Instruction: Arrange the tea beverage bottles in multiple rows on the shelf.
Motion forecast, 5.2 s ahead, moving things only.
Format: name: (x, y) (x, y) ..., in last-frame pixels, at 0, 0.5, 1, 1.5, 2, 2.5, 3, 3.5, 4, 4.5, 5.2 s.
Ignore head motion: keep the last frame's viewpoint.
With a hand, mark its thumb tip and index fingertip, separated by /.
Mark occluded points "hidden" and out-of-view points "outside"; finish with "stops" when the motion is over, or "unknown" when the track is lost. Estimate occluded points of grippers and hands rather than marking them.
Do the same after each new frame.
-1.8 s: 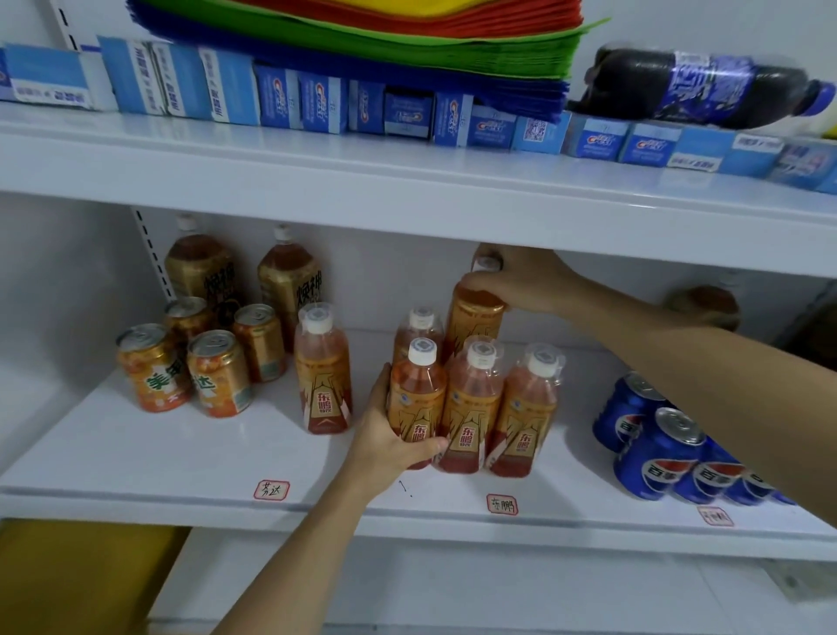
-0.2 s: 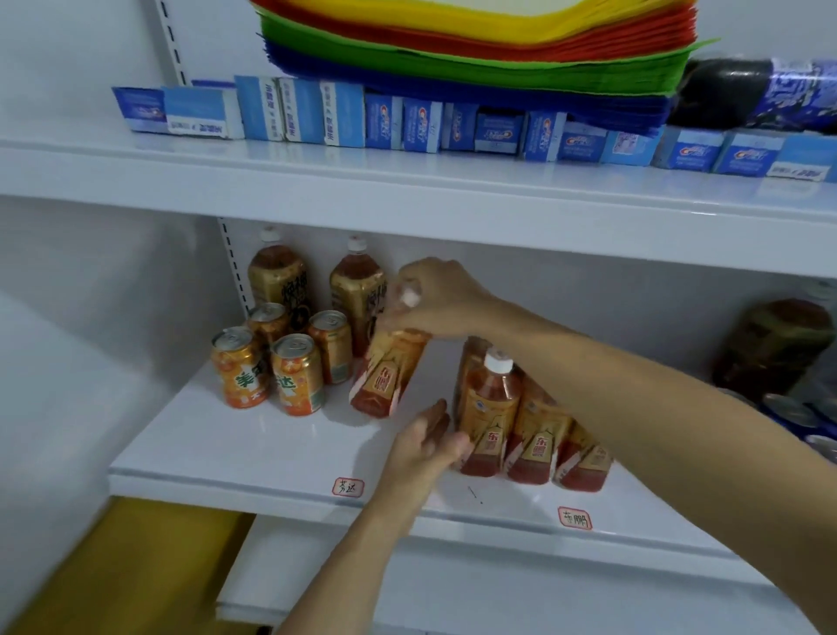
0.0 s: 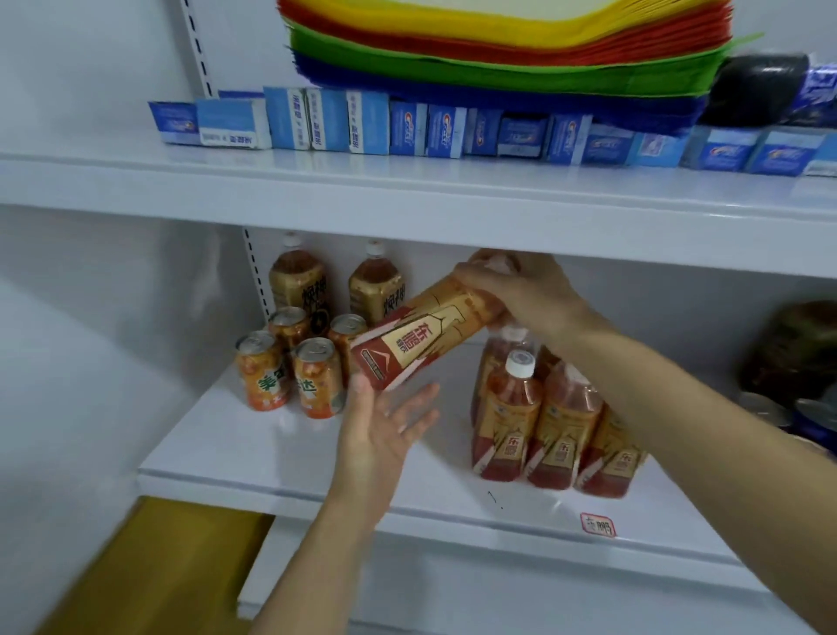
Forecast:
small orange tea bottle with white cap: (507, 419) (507, 419) (525, 423) (525, 424) (505, 416) (493, 415) stops
small orange tea bottle with clear cup lid: (565, 426) (565, 426) (565, 427) (558, 427) (559, 421) (554, 421) (553, 422) (556, 420) (555, 419) (551, 418) (548, 416)
small orange tea bottle with clear cup lid: (615, 452) (615, 452) (615, 452) (615, 452) (620, 431) (614, 432) (613, 432) (618, 428) stops
small orange tea bottle with clear cup lid: (425, 330) (694, 320) (690, 339) (616, 353) stops
left hand: (379, 365)/(400, 357) (649, 280)/(629, 289) (605, 332)/(571, 338) (597, 335)/(574, 329) (525, 422)/(462, 363) (528, 477)/(500, 409) (532, 478)/(494, 406) (546, 483)/(480, 413) (545, 480)/(482, 415) (516, 477)/(488, 424) (514, 477)/(492, 424)
right hand: (453, 271)/(469, 268) (739, 332)/(726, 310) (676, 346)/(716, 293) (624, 395)/(603, 340) (636, 466)/(632, 379) (613, 490)/(606, 416) (604, 490)/(614, 416) (565, 482)/(621, 419) (574, 485)/(619, 423) (594, 483)/(619, 432) (596, 483)/(621, 430)

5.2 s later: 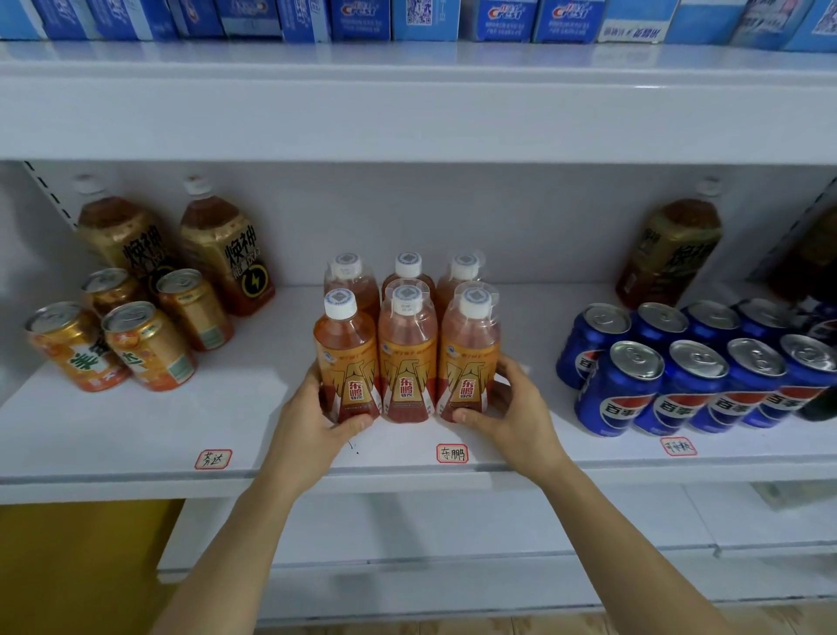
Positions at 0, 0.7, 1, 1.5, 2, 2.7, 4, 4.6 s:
small orange tea bottle with clear cup lid: (468, 354) (465, 354) (467, 353) (470, 355) (470, 362) (471, 369) (467, 367) (451, 386)
small orange tea bottle with clear cup lid: (348, 283) (348, 283) (348, 283) (350, 284) (350, 289) (346, 310) stops
left hand: (373, 420)/(349, 370) (382, 425)/(349, 367) (357, 411)/(340, 363) (328, 309)/(378, 322) (330, 318)/(374, 325) (316, 362)/(305, 335) (352, 432)/(350, 378) (300, 419)/(308, 367)
right hand: (452, 413)/(478, 358) (456, 414)/(482, 352) (476, 404)/(503, 362) (492, 319)/(452, 329) (488, 323)/(447, 333) (513, 341)/(492, 334) (458, 427)/(480, 354) (500, 224)/(470, 224)

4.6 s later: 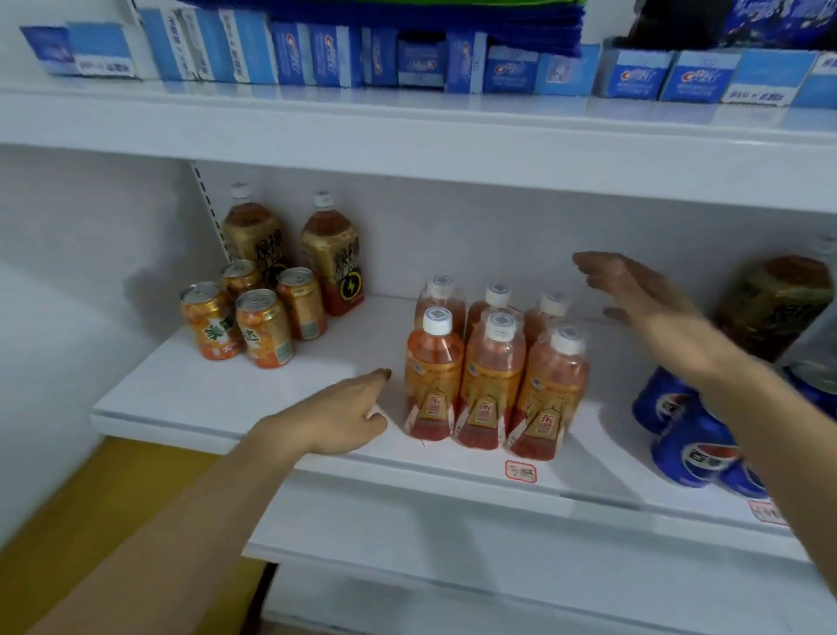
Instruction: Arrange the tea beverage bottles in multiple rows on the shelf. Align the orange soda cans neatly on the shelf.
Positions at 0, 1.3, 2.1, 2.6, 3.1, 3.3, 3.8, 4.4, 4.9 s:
orange Mirinda soda can: (265, 329) (209, 373) (186, 368) (168, 357) stops
orange Mirinda soda can: (302, 304) (302, 304) (301, 307) (253, 360) (254, 357) (253, 357) (242, 359) (238, 358) (233, 360)
left hand: (384, 410)/(394, 366) (236, 393)/(239, 365) (173, 357)/(216, 345) (189, 378)/(184, 336) (202, 397)/(181, 341) (192, 395)/(181, 343) (196, 394)/(187, 342) (191, 392)/(176, 350) (193, 391)/(177, 349)
right hand: (608, 254)/(571, 253) (208, 349)/(188, 320) (289, 308)/(297, 268) (253, 372)/(237, 316) (219, 394)/(264, 338) (227, 394)/(260, 342) (224, 396)/(256, 348) stops

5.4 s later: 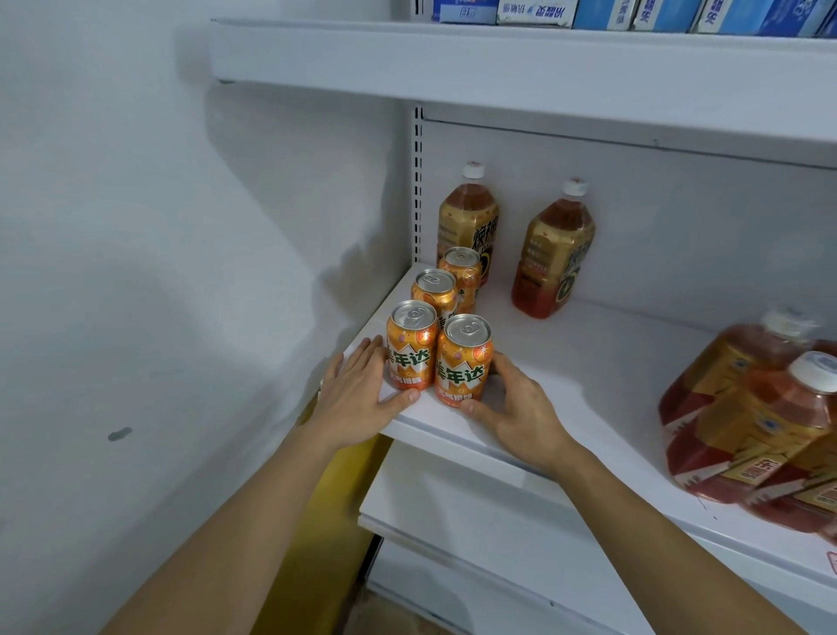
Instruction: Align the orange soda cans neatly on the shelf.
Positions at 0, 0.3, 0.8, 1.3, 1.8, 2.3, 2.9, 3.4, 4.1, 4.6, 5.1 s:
orange Mirinda soda can: (435, 292) (435, 292) (433, 293) (394, 215) (498, 236) (534, 373) (521, 374) (519, 375) stops
left hand: (419, 384)/(392, 335) (420, 385)/(393, 333) (426, 396)/(395, 336) (411, 252)/(389, 220) (438, 239)/(458, 270) (481, 327)/(479, 289) (425, 402)/(395, 339) (415, 387)/(392, 346) stops
right hand: (455, 400)/(473, 351) (494, 343)/(498, 312) (455, 309)/(406, 282) (414, 191)/(389, 146) (501, 251)/(494, 194) (535, 401)/(533, 334) (519, 403)/(529, 334) (507, 418)/(521, 367) (510, 420)/(520, 371) (525, 282)/(525, 253) (469, 301)/(461, 250)

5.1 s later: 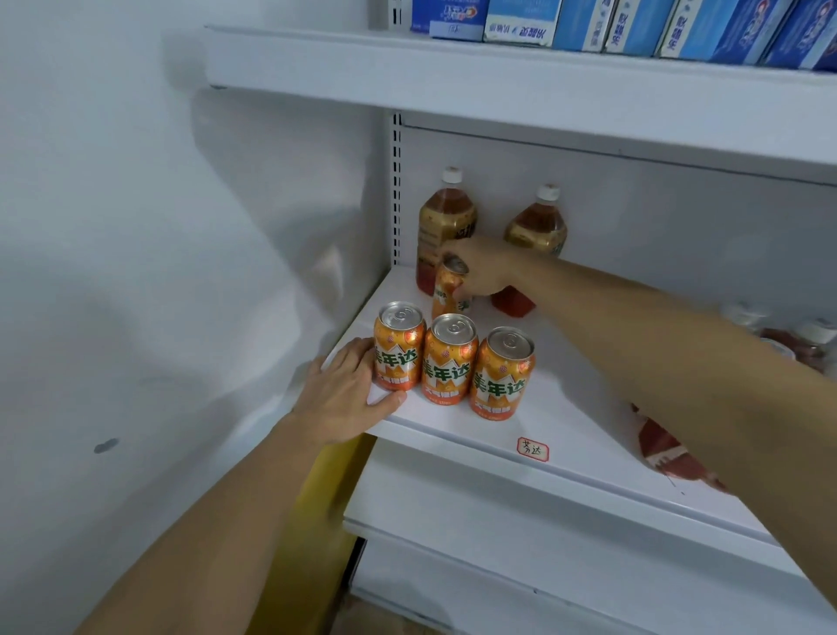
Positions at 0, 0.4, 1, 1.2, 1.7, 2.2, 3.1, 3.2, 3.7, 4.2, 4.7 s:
orange Mirinda soda can: (451, 287) (578, 358) (590, 404) (587, 399) (577, 401) (582, 402) (579, 430) stops
right hand: (452, 301)/(442, 252) (563, 347)/(568, 306) (547, 421)/(583, 342) (550, 443)/(571, 375) (538, 431)/(571, 373) (535, 429)/(580, 357) (386, 336)/(374, 311) (386, 337)/(373, 307) (444, 374)/(423, 287) (435, 371)/(426, 289) (393, 329)/(384, 298)

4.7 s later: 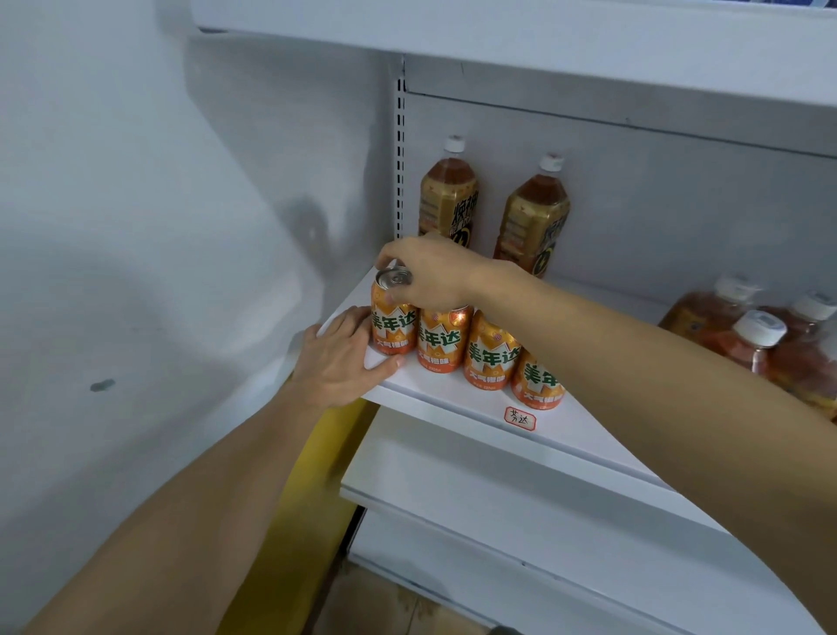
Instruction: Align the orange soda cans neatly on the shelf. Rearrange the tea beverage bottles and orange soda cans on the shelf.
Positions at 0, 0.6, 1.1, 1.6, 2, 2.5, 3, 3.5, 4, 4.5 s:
orange Mirinda soda can: (538, 378) (538, 378) (538, 378) (538, 378) (538, 378) (538, 378) (551, 364) stops
right hand: (385, 293)/(379, 263) (399, 305)/(390, 247) (384, 309)/(386, 253) (438, 336)/(421, 258) (456, 337)/(445, 249) (489, 350)/(476, 274) (554, 380)/(530, 310) (545, 378)/(546, 335) (501, 157)/(509, 136) (436, 159)/(445, 160)

